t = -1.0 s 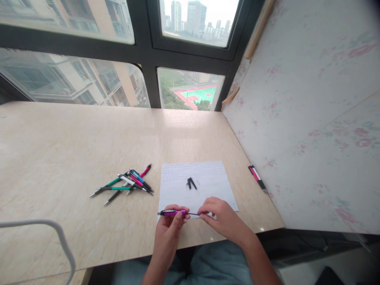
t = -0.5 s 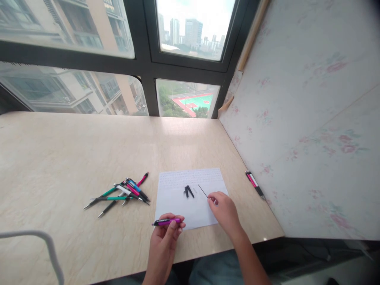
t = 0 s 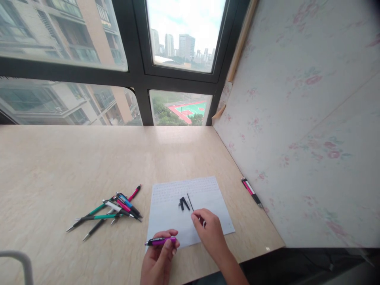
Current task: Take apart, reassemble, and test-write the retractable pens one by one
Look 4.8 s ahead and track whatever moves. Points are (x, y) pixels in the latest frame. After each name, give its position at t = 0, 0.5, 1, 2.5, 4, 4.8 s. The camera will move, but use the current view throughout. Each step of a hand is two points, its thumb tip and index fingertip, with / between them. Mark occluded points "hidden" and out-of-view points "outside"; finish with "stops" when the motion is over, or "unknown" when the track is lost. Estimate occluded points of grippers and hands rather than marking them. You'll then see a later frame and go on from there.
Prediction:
purple pen barrel: (161, 241) (168, 239) (169, 236) (164, 228) (165, 235) (168, 233)
left hand: (173, 239)/(170, 236) (175, 239)/(172, 234) (173, 237)/(172, 232) (167, 228)/(166, 223) (170, 236)/(169, 232) (173, 232)/(172, 229)
right hand: (194, 216)/(191, 219) (182, 236)/(180, 237) (183, 234)/(181, 236) (190, 227)/(186, 220) (194, 200)/(192, 202) (188, 228)/(184, 228)

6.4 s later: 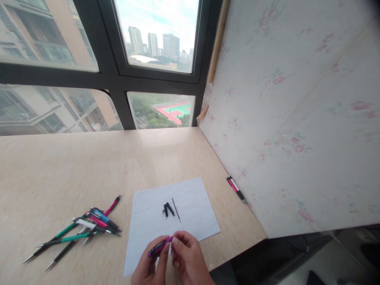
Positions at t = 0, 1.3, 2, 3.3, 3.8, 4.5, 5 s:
purple pen barrel: (160, 246) (168, 233) (171, 231) (182, 207) stops
left hand: (172, 247)/(167, 240) (175, 246)/(176, 238) (176, 245)/(178, 242) (155, 247)/(157, 239) (155, 250)/(157, 240) (148, 251)/(150, 250) (148, 251)/(150, 249)
right hand: (173, 239)/(172, 241) (172, 239)/(164, 233) (176, 239)/(172, 238) (189, 206)/(188, 212) (187, 217)/(186, 217) (203, 214)/(200, 219) (202, 215)/(200, 219)

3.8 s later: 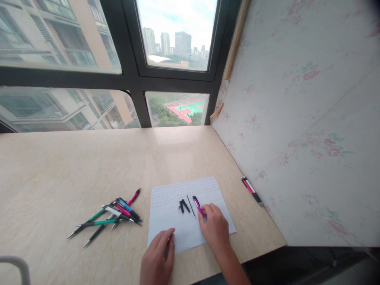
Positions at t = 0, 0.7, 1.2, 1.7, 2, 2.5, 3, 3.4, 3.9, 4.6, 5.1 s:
left hand: (173, 240)/(175, 231) (168, 241)/(169, 239) (168, 241)/(169, 239) (147, 243)/(153, 231) (156, 239)/(159, 240) (168, 242)/(170, 239) (167, 242)/(168, 236) (170, 244)/(172, 237) (171, 244)/(173, 239) (167, 243)/(172, 235) (175, 241)/(179, 234)
right hand: (202, 213)/(200, 213) (218, 212)/(215, 216) (217, 213)/(215, 216) (225, 209)/(219, 210) (225, 212)/(223, 224) (221, 215)/(219, 225) (219, 217)/(217, 227) (216, 219)/(214, 227) (216, 218)/(214, 227) (217, 218)/(215, 210) (202, 213)/(202, 210)

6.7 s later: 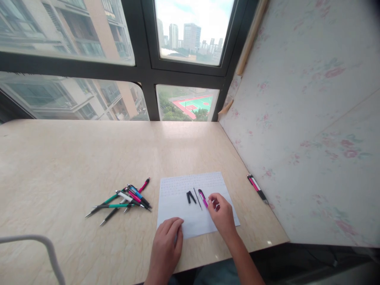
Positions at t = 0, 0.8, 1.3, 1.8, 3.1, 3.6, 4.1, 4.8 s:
purple pen barrel: (203, 198) (203, 198) (203, 198) (203, 198) (205, 199) (185, 219) (174, 217) (174, 219)
left hand: (180, 229)/(185, 223) (180, 229)/(184, 223) (179, 229)/(184, 223) (179, 229)/(184, 223) (180, 231)/(185, 223) (189, 223)/(189, 222) (177, 218)/(178, 215) (177, 221)/(178, 216)
right hand: (211, 202)/(209, 201) (212, 205)/(211, 205) (210, 206)/(208, 206) (209, 206)/(208, 205) (208, 207)/(210, 209) (193, 229)/(192, 229) (203, 197)/(198, 197) (198, 208)/(196, 211)

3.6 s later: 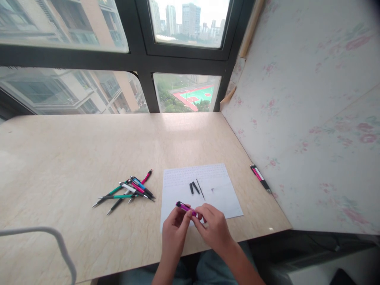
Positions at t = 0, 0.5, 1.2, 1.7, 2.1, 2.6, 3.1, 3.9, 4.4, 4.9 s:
purple pen barrel: (186, 208) (176, 207) (175, 208) (177, 209) (180, 210) (173, 207) stops
thin black ink refill: (201, 189) (201, 189) (201, 189) (201, 189) (201, 189) (201, 189) (201, 189) (199, 188) (200, 189) (200, 213)
left hand: (191, 212)/(191, 210) (178, 208)/(180, 204) (178, 210)/(180, 206) (180, 211)/(181, 207) (182, 212)/(183, 207) (174, 209)/(174, 206) (175, 209)/(175, 204) stops
right hand: (194, 217)/(193, 218) (204, 187)/(200, 187) (199, 198)/(197, 200) (192, 212)/(189, 215) (191, 214)/(189, 218) (214, 193)/(213, 186) (213, 191)/(209, 192) (205, 197)/(206, 201) (207, 198)/(207, 201) (213, 218)/(210, 219)

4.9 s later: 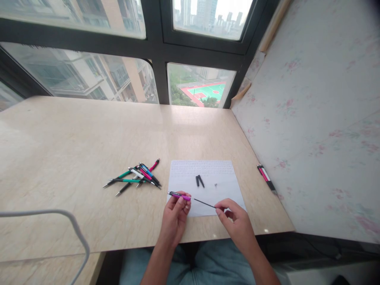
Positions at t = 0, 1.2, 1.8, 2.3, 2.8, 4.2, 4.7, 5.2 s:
thin black ink refill: (205, 203) (202, 202) (197, 197) stops
left hand: (183, 198)/(184, 194) (189, 202)/(189, 198) (184, 198)/(183, 194) stops
right hand: (219, 209)/(215, 210) (209, 201)/(210, 212) (217, 186)/(218, 180) (213, 189)/(211, 188) (212, 186)/(209, 187) (209, 183)/(204, 182) (201, 185)/(197, 182) (201, 186)/(197, 188)

